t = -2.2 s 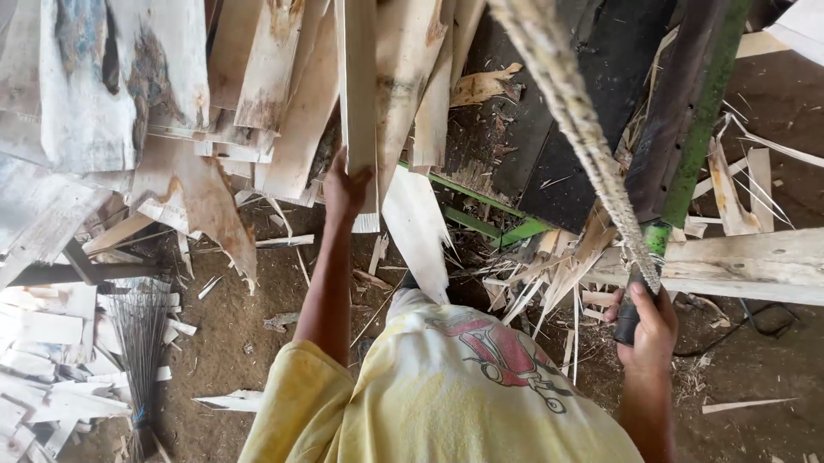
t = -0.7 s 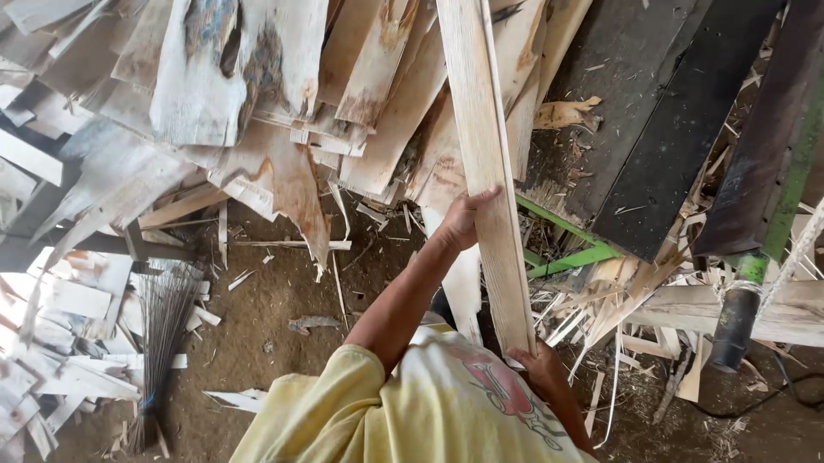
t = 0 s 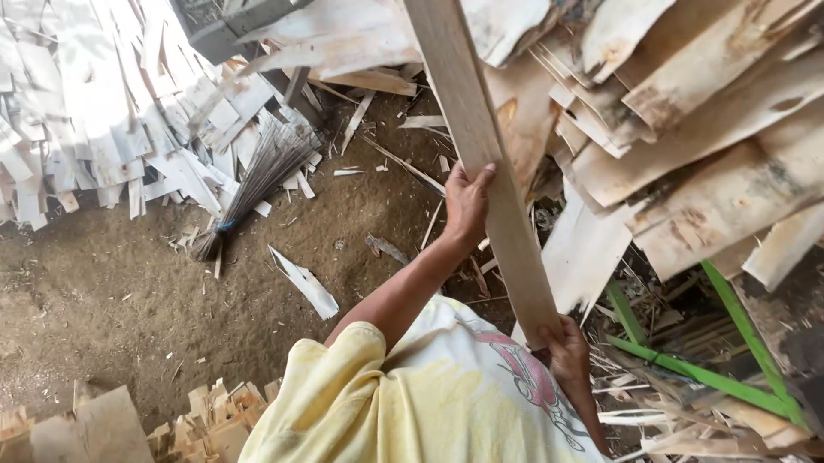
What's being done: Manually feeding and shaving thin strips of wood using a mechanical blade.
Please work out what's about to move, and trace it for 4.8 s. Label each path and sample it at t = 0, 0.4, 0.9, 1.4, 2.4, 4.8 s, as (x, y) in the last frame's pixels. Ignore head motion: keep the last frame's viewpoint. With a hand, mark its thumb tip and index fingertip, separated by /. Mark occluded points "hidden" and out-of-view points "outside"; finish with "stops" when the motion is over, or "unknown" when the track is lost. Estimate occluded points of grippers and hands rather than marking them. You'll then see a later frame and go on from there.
bunch of narrow trimmed veneer strips: (479, 148) outside outside outside hidden hidden
pale veneer sheet with tapered bark tip: (582, 255) (582, 255) (582, 255) (582, 255) (582, 255) outside
left hand: (491, 164)/(486, 157) outside (450, 214)/(451, 208) (486, 238)/(479, 241) (644, 266)/(657, 235) (592, 455)/(632, 408)
right hand: (542, 327)/(546, 315) (346, 49)/(370, 9) (441, 267)/(448, 256) (458, 307)/(465, 302) (546, 294)/(561, 298) outside

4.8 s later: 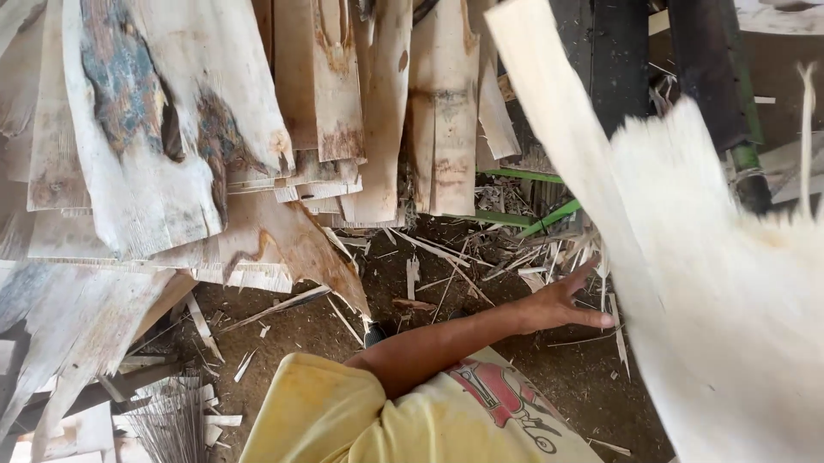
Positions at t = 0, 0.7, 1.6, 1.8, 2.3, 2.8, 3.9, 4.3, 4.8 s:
pale veneer sheet with tapered bark tip: (708, 296) (516, 103) (453, 72) (455, 72) (565, 67) (551, 76) (567, 41) (422, 17) (187, 72)
left hand: (606, 323)/(583, 256) (502, 86)/(479, 86) (463, 237)/(457, 227) (459, 234)/(451, 223) (496, 126)/(534, 136) (556, 169)/(557, 170) (558, 134)/(542, 107) (412, 89)/(391, 53) (214, 132)/(156, 115)
right hand: (766, 411)/(772, 403) (537, 249)/(575, 199) (469, 238)/(479, 198) (477, 232)/(482, 199) (626, 232)/(612, 204) (597, 279)/(590, 255) (540, 232)/(536, 219) (415, 205)/(410, 194) (303, 140)/(323, 107)

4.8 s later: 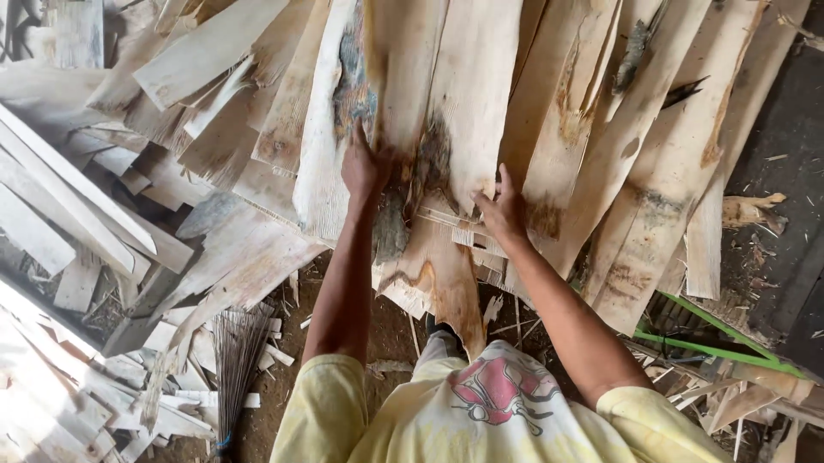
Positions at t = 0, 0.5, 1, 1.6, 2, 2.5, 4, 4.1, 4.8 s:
pale veneer sheet with tapered bark tip: (406, 90) (385, 83) (385, 99) hidden hidden hidden hidden hidden hidden
wide veneer sheet with blue-black stains: (431, 109) (388, 124) (396, 146) (357, 157) (217, 105) stops
veneer sheet with notched end: hidden hidden hidden hidden (456, 75) (464, 73) (556, 190) (559, 189) (585, 197)
long veneer strip with dark streak: hidden hidden hidden hidden hidden hidden (492, 164) (491, 181) (493, 190)
left hand: (397, 149)/(360, 115) (417, 217)/(397, 168) (402, 239)/(398, 194) (371, 256)/(380, 239) (178, 331)/(196, 308) (422, 166)/(386, 146) (536, 237)/(514, 203) (485, 230)/(458, 199) (475, 218)/(473, 225)
right hand: (471, 192)/(504, 168) (439, 181)/(457, 173) (472, 207)/(463, 197) (341, 240)/(347, 231) (400, 197)/(413, 155) (452, 169)/(482, 149) (577, 283)/(553, 271) (562, 281)/(555, 269) (597, 293)/(601, 274)

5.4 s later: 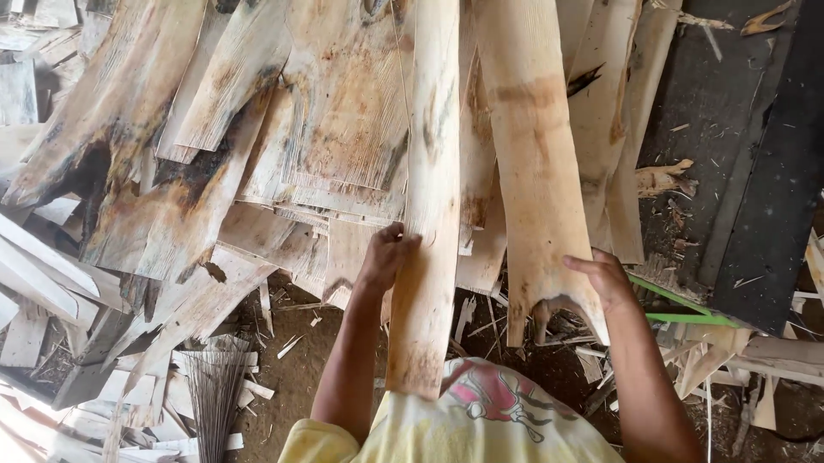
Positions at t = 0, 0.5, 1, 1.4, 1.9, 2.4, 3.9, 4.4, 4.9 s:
veneer sheet with notched end: (534, 167) (517, 113) stops
long veneer strip with dark streak: (431, 199) (416, 195) (576, 202) (714, 290) (720, 290) (762, 280) (761, 275) (778, 281) (762, 278)
left hand: (414, 239)/(413, 243) (397, 218)/(396, 220) (546, 228)/(534, 234) (637, 357)/(636, 340) (651, 376)/(651, 351) (681, 363)/(671, 347) (682, 345)/(674, 340) (701, 342)/(703, 321) (705, 309)/(710, 291)
right hand: (567, 258)/(591, 247) (480, 243)/(491, 212) (554, 312)/(583, 282) (654, 358)/(679, 356) (681, 374)/(682, 361) outside outside (788, 430)/(798, 414) (775, 431)/(790, 420)

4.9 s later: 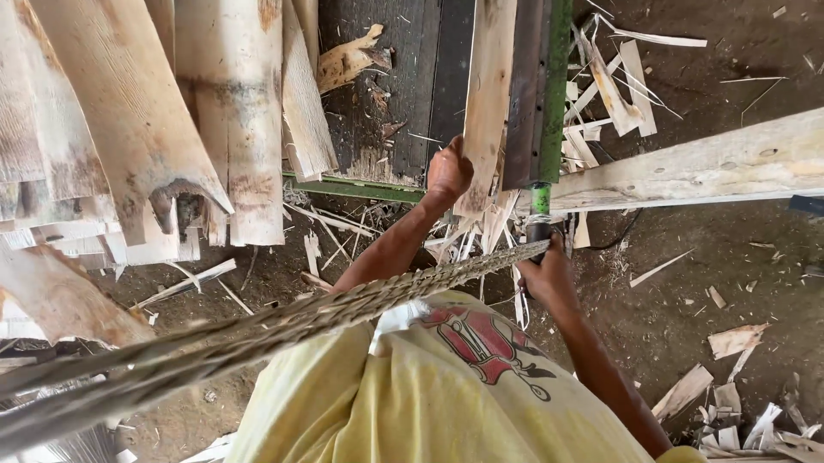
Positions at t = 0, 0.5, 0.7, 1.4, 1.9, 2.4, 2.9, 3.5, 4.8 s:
green cutter blade lever with black handle: (543, 103) (540, 115) (536, 125) (550, 88) (551, 75) (573, 69) (571, 70) (569, 81) (539, 86)
long veneer strip with dark streak: (488, 103) (490, 119) (492, 127) (455, 77) (478, 85) (465, 107) (478, 108) (482, 99) (477, 114)
left hand: (461, 158)/(462, 137) (462, 159)/(459, 135) (458, 160)/(455, 138) (486, 156)/(451, 117) (450, 148)/(452, 121) (449, 217)/(438, 183) (444, 208)/(446, 195) (462, 194)/(450, 167) (461, 181)/(449, 155)
right hand: (522, 258)/(539, 239) (510, 258)/(526, 242) (495, 258)/(507, 243) (512, 251)/(524, 234) (508, 256)/(523, 236) (530, 260)/(541, 235) (536, 257)/(545, 232) (533, 256)/(541, 234) (521, 258)/(529, 233)

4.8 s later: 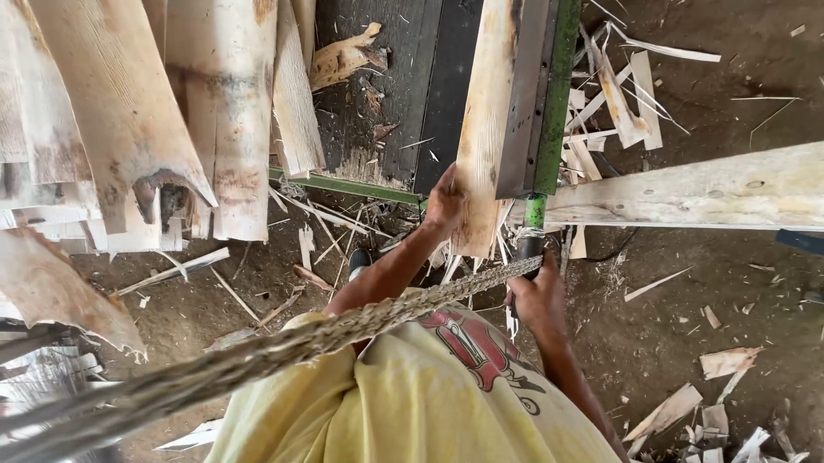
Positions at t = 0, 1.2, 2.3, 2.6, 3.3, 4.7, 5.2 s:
green cutter blade lever with black handle: (546, 109) (560, 94) (541, 106) (562, 97) (563, 88) (541, 111) (546, 128)
long veneer strip with dark streak: (487, 129) (487, 113) (483, 113) (491, 115) (485, 114) (490, 108) (491, 118)
left hand: (465, 193)/(456, 166) (457, 191)/(446, 167) (460, 179)/(457, 160) (453, 199)/(456, 178) (452, 211)/(445, 193) (467, 153)/(467, 131) (471, 154)/(468, 124)

